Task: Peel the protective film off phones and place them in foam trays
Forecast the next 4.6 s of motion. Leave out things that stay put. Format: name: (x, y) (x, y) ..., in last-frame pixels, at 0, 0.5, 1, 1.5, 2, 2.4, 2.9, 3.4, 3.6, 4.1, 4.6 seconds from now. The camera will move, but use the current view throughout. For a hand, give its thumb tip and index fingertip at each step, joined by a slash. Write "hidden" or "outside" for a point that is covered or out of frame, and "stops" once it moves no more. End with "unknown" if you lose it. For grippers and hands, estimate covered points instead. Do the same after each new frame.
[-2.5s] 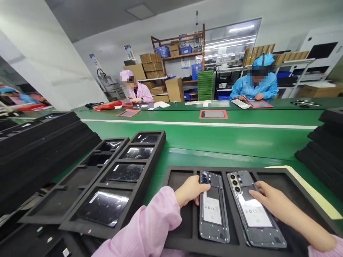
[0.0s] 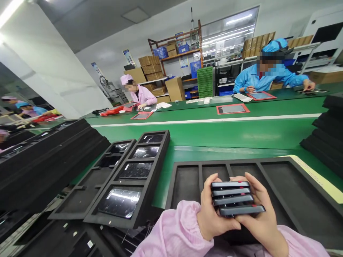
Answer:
dark smartphone with gold camera rings: (241, 210) (240, 242) (242, 248) (232, 192) (221, 194) (222, 194) (225, 197) (233, 181) (242, 188) (229, 216) (232, 241)
dark smartphone with blue camera rings: (234, 200) (236, 227) (237, 232) (228, 192) (216, 188) (216, 184) (218, 190) (226, 179) (232, 180) (224, 204) (229, 227)
dark smartphone with blue camera rings: (232, 192) (233, 217) (234, 221) (225, 194) (213, 191) (213, 189) (215, 194) (223, 181) (233, 177) (222, 199) (227, 221)
dark smartphone with gold camera rings: (230, 185) (231, 205) (231, 209) (220, 195) (209, 189) (209, 184) (210, 190) (214, 190) (225, 170) (222, 191) (225, 209)
left hand: (239, 228)/(216, 173) outside/(220, 197) outside/(214, 194) (211, 161)/(218, 164) (211, 148)/(214, 152) (214, 151)/(217, 156) (215, 155)/(218, 157) (215, 154)/(216, 154) (203, 151)/(216, 155) (231, 226)/(217, 185) (228, 229)/(221, 204)
right hand: (236, 208)/(244, 173) (247, 251)/(236, 200) (230, 234)/(232, 200) (222, 201)/(223, 170) (219, 196)/(218, 177) (224, 191)/(220, 172) (228, 186)/(219, 169) (222, 200)/(217, 204) (228, 182)/(227, 171) (231, 221)/(226, 191) (233, 246)/(231, 211)

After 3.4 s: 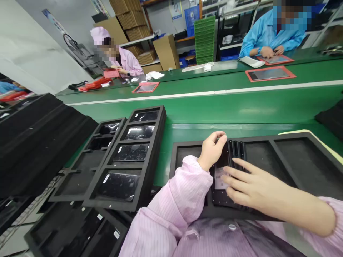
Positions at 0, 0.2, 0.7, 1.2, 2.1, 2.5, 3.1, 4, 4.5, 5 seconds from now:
dark smartphone with gold camera rings: (244, 163) (267, 179) (255, 211) (260, 243) outside (263, 256) outside (245, 214) (234, 252) (233, 247)
dark smartphone with blue camera rings: (238, 163) (259, 171) (247, 201) (255, 230) (261, 252) (258, 243) (261, 249) (245, 205) (235, 242) (235, 240)
dark smartphone with blue camera rings: (233, 164) (255, 165) (244, 193) (252, 221) (257, 240) (253, 232) (257, 238) (244, 197) (236, 233) (236, 231)
dark smartphone with gold camera rings: (223, 175) (248, 158) (244, 185) (248, 207) (246, 212) (246, 209) (249, 215) (243, 189) (237, 223) (237, 221)
left hand: (224, 134)/(225, 134) (216, 133)/(230, 137) (252, 221)/(232, 174) (245, 222)/(239, 198) (244, 228)/(241, 204) (241, 222)/(239, 201) (246, 232)/(240, 203) (230, 225)/(230, 182) outside/(223, 210) outside/(219, 201)
right hand: (235, 186)/(227, 190) (252, 174)/(250, 160) (270, 238)/(254, 189) outside/(264, 217) outside/(266, 232) outside/(262, 228) outside/(268, 233) (242, 213)/(246, 190) (230, 243)/(237, 228) (231, 241)/(239, 228)

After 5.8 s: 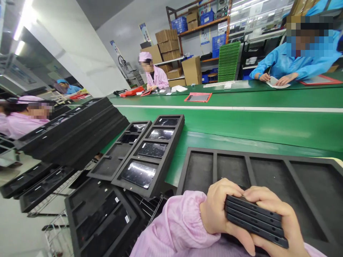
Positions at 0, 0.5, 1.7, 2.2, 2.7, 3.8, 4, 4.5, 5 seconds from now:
dark smartphone with gold camera rings: (256, 231) (258, 232) (254, 218) (261, 235) (233, 190) (228, 173) (228, 173) (227, 176) (226, 176)
dark smartphone with blue camera rings: (255, 222) (256, 223) (253, 211) (262, 226) (237, 190) (233, 173) (233, 174) (232, 177) (232, 177)
dark smartphone with blue camera rings: (254, 214) (255, 216) (251, 204) (261, 217) (242, 190) (238, 174) (239, 174) (237, 177) (237, 177)
dark smartphone with gold camera rings: (253, 206) (254, 207) (250, 196) (257, 197) (246, 190) (244, 174) (244, 174) (242, 177) (242, 177)
left hand: outside/(241, 200) outside/(242, 200) (249, 213)/(237, 193) (240, 194)/(251, 193) (232, 176)/(247, 173) (229, 161)/(233, 148) (229, 164)/(233, 148) (230, 161)/(230, 151) (231, 165)/(231, 151)
right hand: (252, 228)/(258, 207) (255, 231)/(258, 207) (259, 219)/(254, 196) (317, 239)/(282, 212) (241, 153)/(235, 149) (236, 155)/(230, 152) (237, 158)/(230, 152) (233, 160)/(231, 155) (234, 164)/(231, 154)

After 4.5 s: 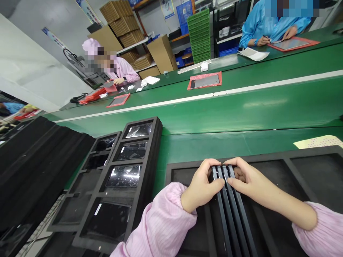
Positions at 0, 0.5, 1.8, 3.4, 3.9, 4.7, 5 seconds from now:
dark smartphone with gold camera rings: (222, 209) (222, 211) (248, 231) (248, 235) (248, 244) (251, 242) (250, 238)
left hand: (222, 183)/(221, 167) (225, 192)/(221, 166) outside/(221, 207) (254, 254)/(240, 211) (228, 221)/(226, 209) (227, 217)/(227, 212) (227, 219)/(225, 202)
right hand: (226, 179)/(222, 167) (229, 186)/(223, 168) (243, 203)/(236, 163) outside (241, 200)/(252, 212) (237, 198)/(250, 209) (234, 196)/(247, 205)

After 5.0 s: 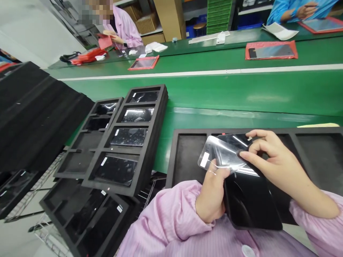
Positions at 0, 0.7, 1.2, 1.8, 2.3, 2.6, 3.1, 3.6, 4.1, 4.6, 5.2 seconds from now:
dark smartphone with gold camera rings: (249, 182) (272, 179) (336, 177) (328, 165) stops
dark smartphone with blue camera rings: hidden (235, 185) (255, 190) (250, 180) (245, 179) (244, 183) (242, 192) (243, 193) (224, 189) (283, 172) (283, 164)
dark smartphone with blue camera rings: hidden hidden hidden hidden hidden hidden hidden hidden hidden (253, 192) (253, 177)
left hand: (232, 167)/(231, 158) (235, 167)/(224, 153) (261, 196)/(248, 165) (253, 196)/(246, 164) (246, 182)/(238, 155) (226, 164)/(230, 154) (225, 164)/(233, 160) (228, 164)/(237, 168) (226, 164)/(222, 149) (252, 191)/(244, 158) (256, 193)/(246, 158)
right hand: (242, 150)/(251, 160) (303, 159)/(281, 158) (334, 157)/(329, 148) unknown

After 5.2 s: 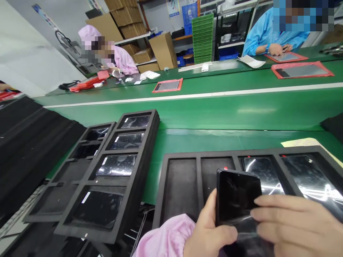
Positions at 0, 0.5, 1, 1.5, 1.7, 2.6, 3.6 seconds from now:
dark smartphone with blue camera rings: (240, 214) (233, 216) (237, 215) (234, 229) (235, 230) hidden (219, 161)
dark smartphone with gold camera rings: hidden hidden hidden hidden hidden (229, 219) (225, 200)
left hand: (244, 237)/(233, 188) (218, 196)/(220, 181) (220, 199)/(223, 190) (216, 193)/(221, 193) (216, 192)/(223, 196) (227, 215)/(221, 190) (222, 201)/(223, 192)
right hand: (263, 245)/(255, 249) (246, 211)/(236, 212) (228, 182)/(239, 191) (230, 189)/(238, 198) (232, 191)/(238, 198) (236, 171)/(246, 183) unknown

